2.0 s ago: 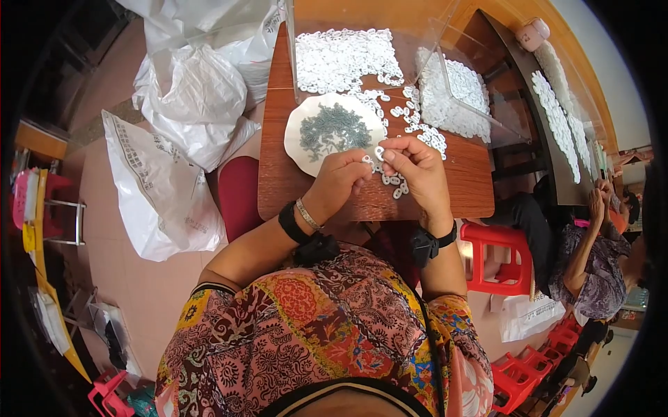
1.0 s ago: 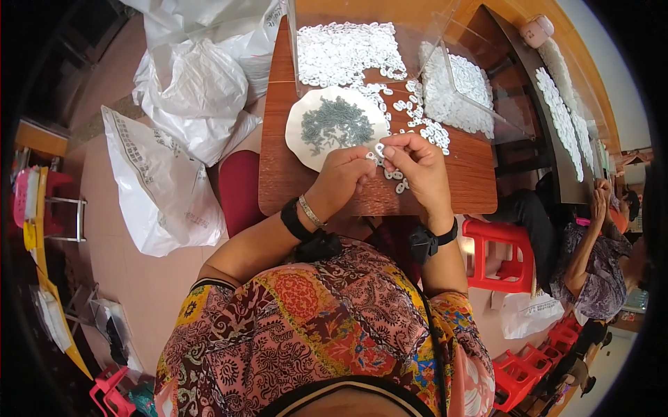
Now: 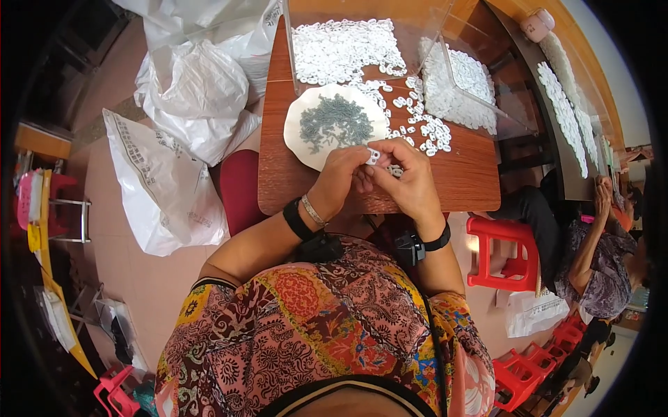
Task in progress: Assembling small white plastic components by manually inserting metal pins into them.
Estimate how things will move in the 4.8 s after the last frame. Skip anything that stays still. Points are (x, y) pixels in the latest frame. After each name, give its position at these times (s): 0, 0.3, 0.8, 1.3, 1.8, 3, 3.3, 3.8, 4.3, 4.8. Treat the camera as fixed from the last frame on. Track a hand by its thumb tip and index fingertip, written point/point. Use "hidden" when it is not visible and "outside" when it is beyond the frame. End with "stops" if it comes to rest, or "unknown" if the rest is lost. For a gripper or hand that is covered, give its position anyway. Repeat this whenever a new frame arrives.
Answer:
white oval plastic shell: (373, 156) (371, 156) (360, 162) (369, 155) (389, 163) hidden hidden hidden hidden hidden
left hand: (363, 151)/(372, 168) (361, 151)/(372, 167) (347, 156)/(365, 169) (356, 146)/(368, 162) (378, 154)/(383, 171) (358, 386)/(366, 383) outside outside outside (283, 173)/(303, 182)
right hand: (374, 168)/(374, 146) (369, 167)/(371, 145) (358, 168)/(356, 155) (363, 165)/(371, 145) (384, 170)/(392, 156) (488, 195)/(484, 199) (491, 231)/(487, 236) (451, 230)/(453, 234) (450, 227)/(452, 227) (433, 168)/(433, 164)

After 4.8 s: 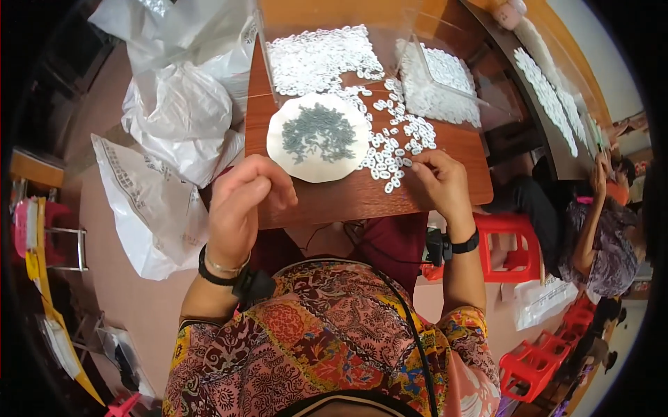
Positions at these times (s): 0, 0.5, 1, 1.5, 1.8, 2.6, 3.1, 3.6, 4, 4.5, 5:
small white plastic insert: hidden hidden hidden hidden hidden (351, 145) (338, 175) (340, 175) (326, 183) hidden hidden
left hand: (265, 181)/(286, 189) (299, 182)/(310, 192) (314, 191)/(323, 201) (316, 190)/(323, 199) (317, 188)/(324, 198) (333, 177)/(342, 191) (334, 178)/(345, 188) (335, 177)/(341, 186) (325, 188)/(327, 200) (284, 164)/(289, 175) (290, 167)/(294, 179)
right hand: (420, 166)/(420, 162) (394, 136)/(395, 131) (398, 106)/(399, 108) (395, 118)/(397, 116) (394, 121)/(398, 118) (359, 147)/(353, 141) (350, 183)/(347, 179) (350, 178)/(351, 174) (334, 189)/(336, 188) (316, 137)/(317, 134) (319, 136)/(318, 136)

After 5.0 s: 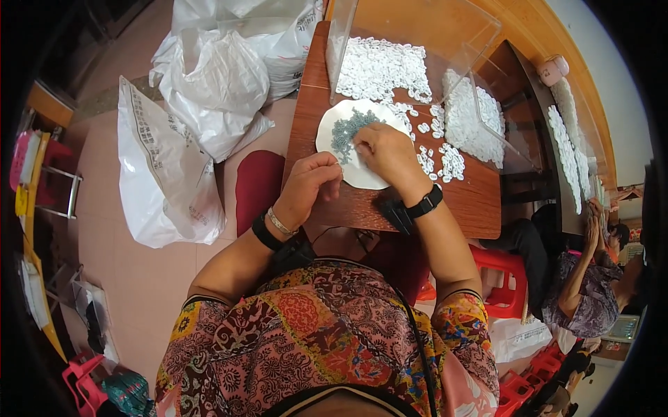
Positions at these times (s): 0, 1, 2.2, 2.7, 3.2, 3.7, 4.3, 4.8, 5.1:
small white plastic insert: hidden hidden (392, 179) (390, 188) (364, 172) (364, 172) (408, 167) (400, 169) (401, 169)
left hand: (337, 167)/(337, 179) (351, 170)/(352, 183) (392, 182)/(385, 189) (389, 192)/(381, 198) (363, 175)/(361, 188) (358, 174)/(357, 188) (403, 168)/(412, 176) (399, 169)/(399, 183) (397, 171)/(398, 184)
right hand: (365, 143)/(364, 142) (367, 149)/(367, 146) (403, 176)/(399, 182) (398, 187)/(398, 192) (434, 130)/(432, 127) (420, 132)/(422, 128) (423, 162)/(419, 156) (423, 161)/(421, 152) (415, 167)/(413, 158)

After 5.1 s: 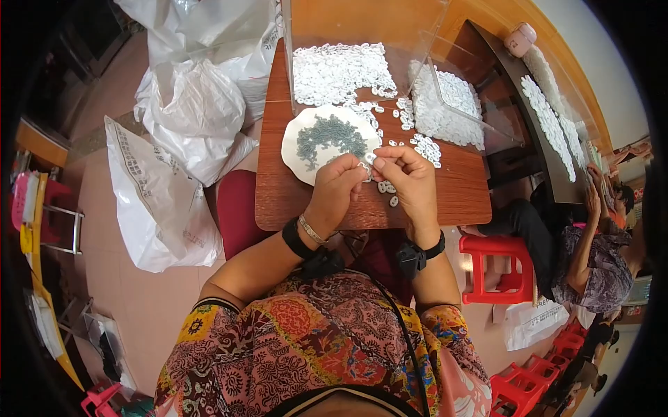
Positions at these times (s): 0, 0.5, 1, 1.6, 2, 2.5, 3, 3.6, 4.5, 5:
white oval plastic shell: (371, 157) (367, 164) (370, 168) (367, 176) (362, 181) (358, 181) (477, 80) hidden hidden hidden
left hand: (361, 168)/(364, 180) (363, 171)/(362, 184) (364, 172)/(366, 185) (361, 171)/(366, 187) (353, 172)/(361, 187) (345, 174)/(355, 189) (335, 162)/(350, 177) (329, 169)/(343, 183) (351, 176)/(357, 190) (350, 176)/(354, 189)
right hand: (378, 161)/(376, 153) (374, 170)/(371, 161) (369, 183)/(371, 164) (364, 188)/(366, 166) (361, 189)/(361, 171) (355, 185)/(352, 172) (469, 84)/(476, 70) (406, 145)/(406, 141) (362, 187)/(362, 186) (358, 190)/(361, 179)

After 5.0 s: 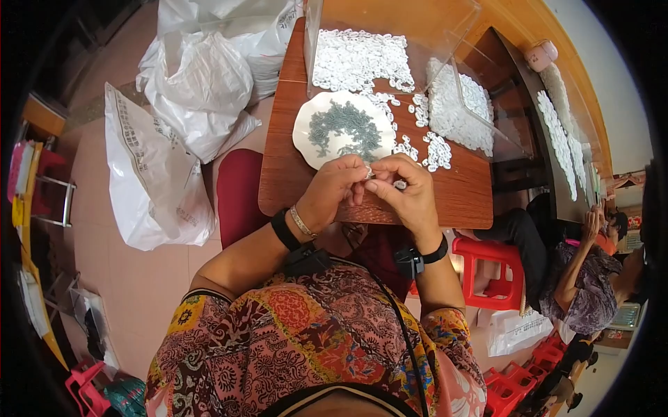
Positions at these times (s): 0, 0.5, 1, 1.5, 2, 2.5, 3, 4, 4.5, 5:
small white plastic insert: (368, 172) (360, 189) (329, 166) (324, 163) (340, 156) (357, 150) (374, 162) (375, 170) (367, 177) hidden
left hand: (362, 167)/(365, 182) (357, 188)/(355, 202) (323, 160)/(328, 174) (317, 154)/(322, 170) (335, 163)/(337, 175) (355, 152)/(357, 165) (371, 163)/(373, 177) (371, 172)/(372, 185) (364, 178)/(363, 191) (358, 175)/(358, 190)
right hand: (369, 183)/(373, 172) (364, 196)/(362, 187) (344, 136)/(344, 134) (355, 129)/(357, 130) (363, 133)/(366, 147) (377, 143)/(376, 150) (388, 159)/(385, 166) (383, 167)/(381, 172) (373, 178)/(374, 182) (398, 163)/(395, 162)

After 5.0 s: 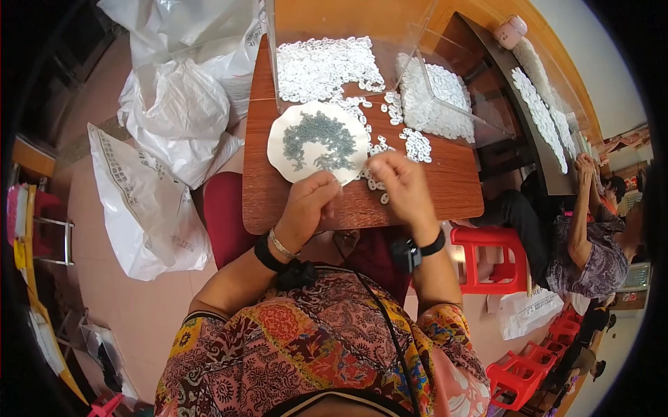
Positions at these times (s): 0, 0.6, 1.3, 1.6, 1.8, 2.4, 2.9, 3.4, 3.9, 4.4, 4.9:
white oval plastic shell: hidden hidden (368, 156) (364, 165) (356, 175) (360, 160) (358, 164) (357, 167) (352, 170) (348, 171) (349, 181)
left hand: (335, 183)/(338, 198) (326, 181)/(333, 196) (344, 165)/(355, 177) (343, 166)/(353, 176) (346, 172)/(356, 182) (343, 172)/(347, 185) (343, 175)/(344, 188) unknown
right hand: (374, 165)/(372, 165) (385, 146)/(386, 141) (378, 155)/(375, 147) (375, 160)/(369, 155) (363, 170)/(357, 165) (366, 165)/(363, 153) (364, 167)/(360, 158) (363, 169)/(360, 160) (359, 174)/(356, 165) (352, 187)/(350, 166) (349, 196)/(347, 171)

